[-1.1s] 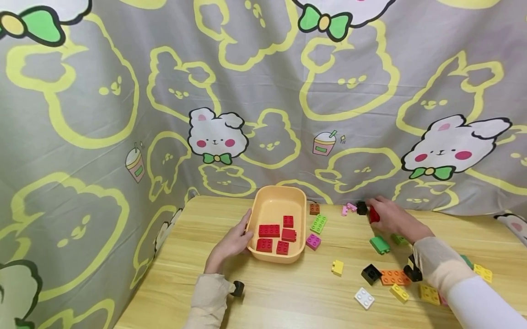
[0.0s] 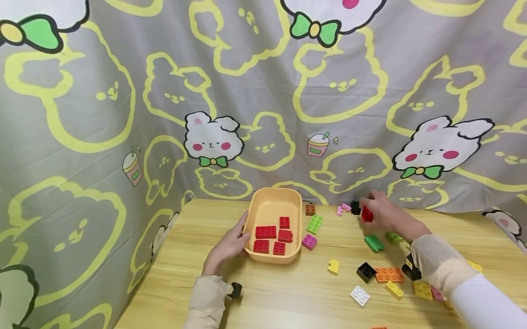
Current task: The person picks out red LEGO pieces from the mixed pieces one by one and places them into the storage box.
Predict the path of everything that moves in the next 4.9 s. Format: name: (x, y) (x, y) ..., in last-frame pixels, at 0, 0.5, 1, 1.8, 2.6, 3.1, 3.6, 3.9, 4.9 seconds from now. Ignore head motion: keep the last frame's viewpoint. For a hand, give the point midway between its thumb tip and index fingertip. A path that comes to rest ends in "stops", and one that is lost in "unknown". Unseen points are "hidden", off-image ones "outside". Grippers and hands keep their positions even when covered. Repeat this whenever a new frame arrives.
long red LEGO brick: (366, 214) (355, 211) (322, 201) (274, 205) (261, 217) (261, 219) (267, 219) stops
right hand: (364, 219) (352, 215) (317, 205) (270, 208) (261, 221) (261, 222) (266, 211) (282, 214) (379, 232)

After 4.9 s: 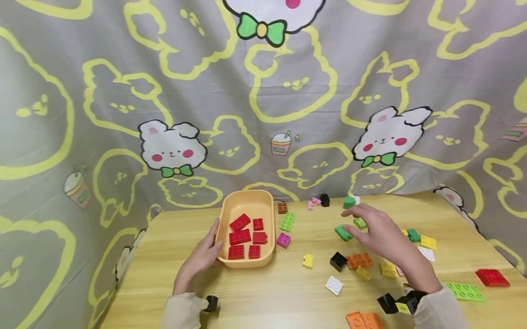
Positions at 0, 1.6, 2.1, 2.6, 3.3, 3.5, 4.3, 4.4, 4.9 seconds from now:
red LEGO brick: (492, 278) (492, 278) hidden hidden (397, 231) (387, 232) (325, 220) (313, 217) (270, 203)

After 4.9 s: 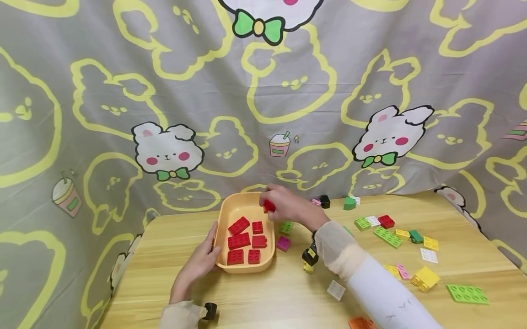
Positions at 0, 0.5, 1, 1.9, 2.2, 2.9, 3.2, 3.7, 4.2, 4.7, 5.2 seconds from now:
red LEGO brick: (269, 206) (258, 210) (260, 212) (263, 218) stops
red LEGO brick: (385, 221) (385, 221) (385, 221) (385, 221) (385, 221) (385, 221) (385, 221) (385, 221) (385, 221) (385, 219) (368, 212)
right hand: (266, 214) (256, 217) (258, 216) (258, 211) (283, 208) (342, 211) (361, 208) (381, 218) (385, 223) (384, 221) (364, 214)

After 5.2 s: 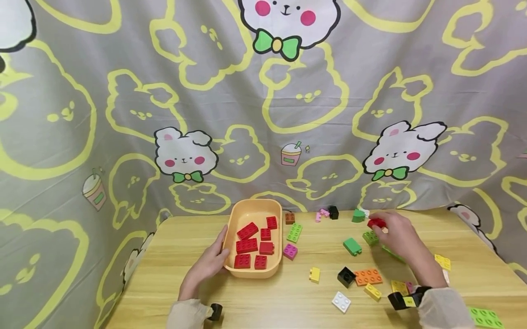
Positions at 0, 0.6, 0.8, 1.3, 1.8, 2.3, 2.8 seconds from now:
red LEGO brick: (376, 223) (327, 221) (313, 222) (277, 219) (261, 212) (257, 214) (255, 218)
right hand: (372, 226) (323, 223) (308, 225) (272, 222) (258, 216) (257, 217) (255, 220)

